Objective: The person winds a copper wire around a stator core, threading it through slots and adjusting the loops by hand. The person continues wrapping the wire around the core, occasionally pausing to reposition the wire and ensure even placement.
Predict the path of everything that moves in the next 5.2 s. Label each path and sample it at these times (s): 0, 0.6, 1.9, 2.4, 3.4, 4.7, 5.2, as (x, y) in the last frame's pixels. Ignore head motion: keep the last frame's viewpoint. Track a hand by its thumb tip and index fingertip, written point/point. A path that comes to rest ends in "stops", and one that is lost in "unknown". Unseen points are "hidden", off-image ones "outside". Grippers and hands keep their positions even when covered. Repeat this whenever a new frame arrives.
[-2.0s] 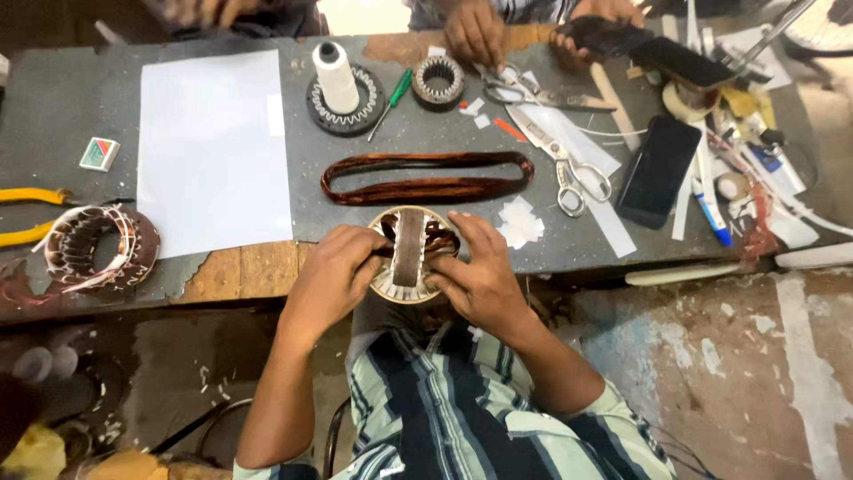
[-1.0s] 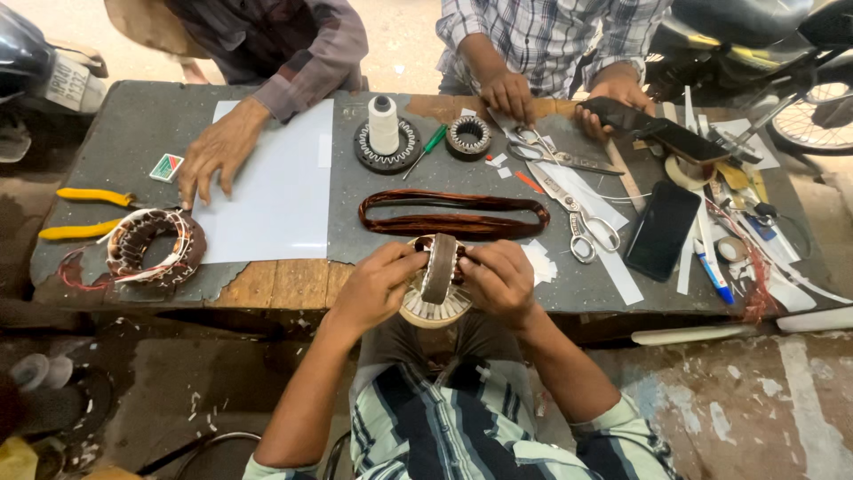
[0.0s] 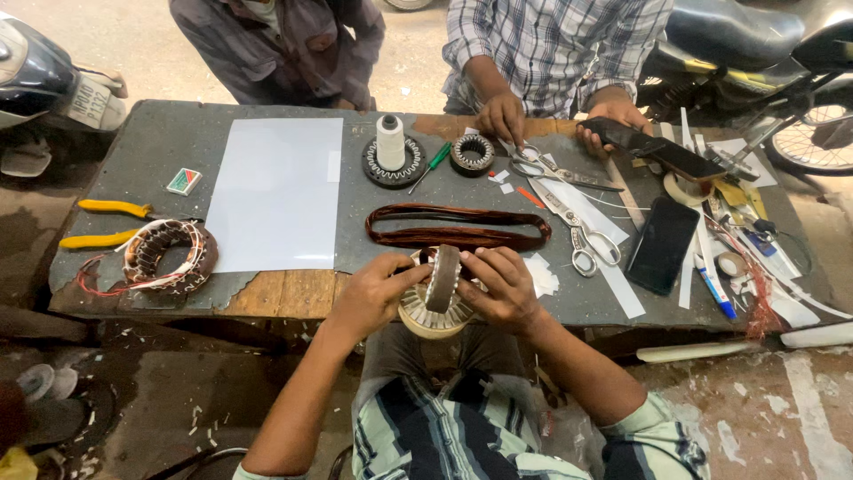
stator core with copper coils and white markings: (443, 279) (440, 283) (428, 294) (425, 291) (430, 294) (422, 292) (422, 292)
small white insulation paper piece: hidden hidden hidden hidden hidden (502, 287) (486, 318)
left hand: (406, 283)/(431, 264) (419, 290)/(423, 267) (396, 291)/(402, 275) (389, 290)/(393, 280) (386, 295)/(388, 279) (356, 293)/(360, 283) (374, 380)/(375, 367)
right hand: (461, 285)/(456, 278) (461, 288)/(451, 267) (442, 296)/(440, 279) (438, 292)/(438, 279) (438, 300)/(439, 287) (499, 307)/(495, 291) (493, 341)/(492, 325)

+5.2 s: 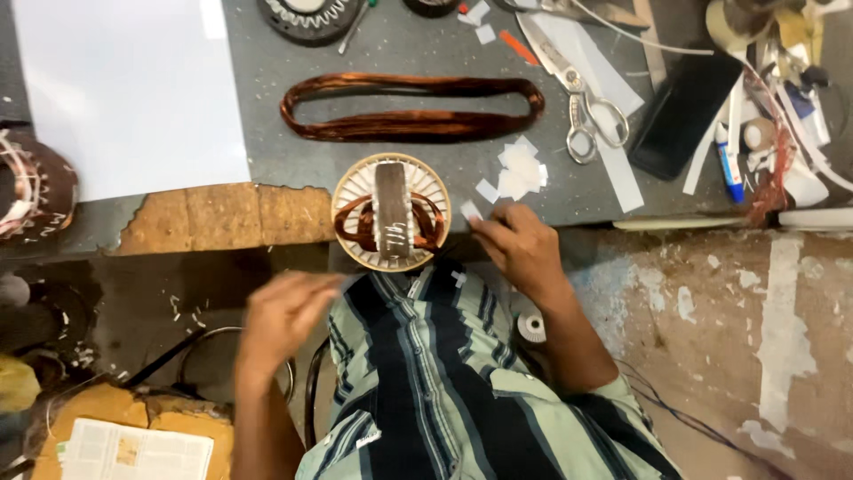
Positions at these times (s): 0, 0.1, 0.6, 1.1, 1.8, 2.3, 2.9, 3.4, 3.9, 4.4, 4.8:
stator core with copper coils and white markings: (391, 211) (391, 211) (391, 211) (391, 211) (391, 211) (391, 211) (374, 206) (385, 200) (376, 200) (377, 200) (387, 195)
small white insulation paper piece: (471, 211) (476, 223) (445, 245) (414, 267) (457, 189) (409, 180) hidden hidden hidden hidden hidden
left hand: (336, 295)/(337, 278) (374, 307)/(373, 287) (422, 294)/(419, 265) (405, 276)/(407, 255) (57, 366)/(62, 373) (306, 188)/(302, 173) (345, 187)/(347, 177) (346, 185)/(350, 168) (367, 239)/(357, 198) (362, 232)/(355, 202) (365, 226)/(360, 198)
right hand: (479, 238)/(479, 220) (491, 234)/(485, 226) (449, 263)/(447, 257) (426, 275)/(421, 257) (478, 198)/(482, 188) (415, 191)/(414, 182) (417, 194)/(408, 181) (425, 179)/(422, 162) (434, 226)/(426, 201) (434, 230)/(424, 195) (450, 205)/(425, 208)

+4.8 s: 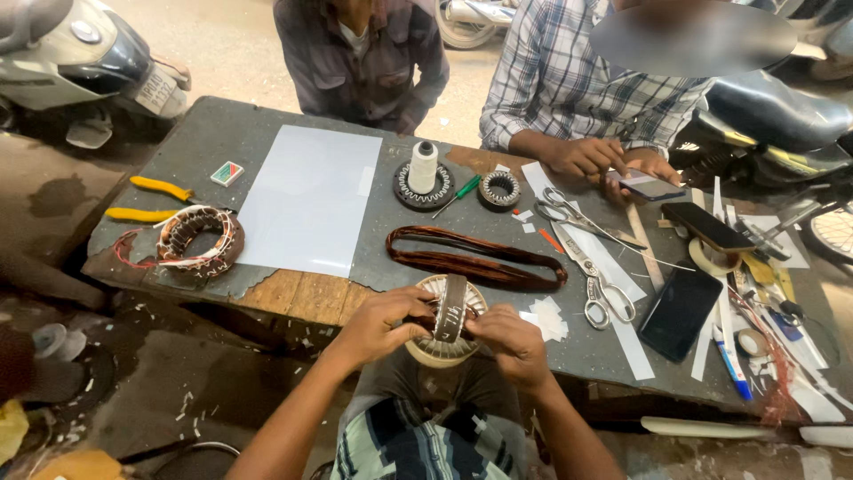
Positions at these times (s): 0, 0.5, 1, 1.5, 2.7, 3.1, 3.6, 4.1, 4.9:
stator core with copper coils and white markings: (450, 309) (450, 308) (456, 311) (454, 304) (475, 300) (475, 296) (462, 302) (458, 307) (479, 273)
left hand: (425, 335)/(426, 316) (430, 342)/(430, 313) (443, 334)/(445, 312) (441, 331)/(438, 304) (444, 313)/(456, 298) (454, 311)/(457, 300) (434, 317)/(437, 303) (437, 323)/(437, 310) (464, 295)/(456, 287)
right hand: (485, 336)/(469, 331) (467, 352)/(466, 322) (459, 361)/(465, 329) (460, 338)/(469, 320) (522, 310)/(516, 306) (518, 308)/(513, 297) (506, 314)/(502, 325) (483, 335)/(476, 327) (479, 309)/(492, 296)

